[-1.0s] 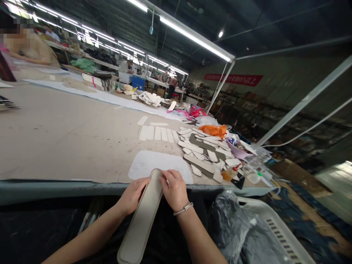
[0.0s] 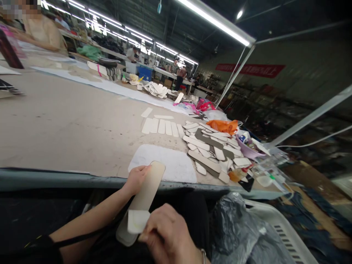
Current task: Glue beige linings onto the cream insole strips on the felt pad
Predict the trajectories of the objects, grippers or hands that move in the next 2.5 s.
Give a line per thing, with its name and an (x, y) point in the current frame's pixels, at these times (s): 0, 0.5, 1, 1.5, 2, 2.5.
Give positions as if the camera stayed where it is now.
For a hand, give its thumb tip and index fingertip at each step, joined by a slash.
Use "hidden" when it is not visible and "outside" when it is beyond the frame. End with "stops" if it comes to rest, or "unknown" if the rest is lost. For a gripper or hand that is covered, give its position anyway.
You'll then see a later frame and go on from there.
cream insole strip: (137, 221) (157, 203) (158, 207) (160, 206) (160, 205) (173, 188)
beige lining piece: (144, 199) (156, 203) (158, 207) (159, 207) (159, 205) (173, 190)
left hand: (153, 167)/(151, 175) (166, 176)/(161, 187) (170, 181)/(164, 191) (170, 187)/(168, 191) (168, 183)/(167, 183) (161, 197)/(159, 203)
right hand: (142, 234)/(143, 238) (175, 181)/(178, 179) (178, 184)/(178, 181) (179, 183)/(181, 176) (179, 181)/(178, 177) (199, 169)/(194, 171)

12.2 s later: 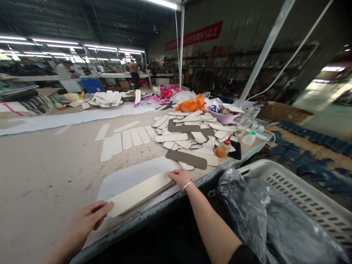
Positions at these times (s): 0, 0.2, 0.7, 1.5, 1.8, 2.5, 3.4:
left hand: (116, 201)/(111, 213) (121, 198)/(117, 208) (123, 199)/(118, 211) (116, 205)/(112, 207) (116, 220)/(122, 211) stops
right hand: (169, 175)/(168, 176) (171, 176)/(171, 171) (173, 177)/(173, 170) (172, 177)/(173, 171) (171, 177)/(173, 170) (173, 178)/(173, 169) (126, 228)/(125, 201)

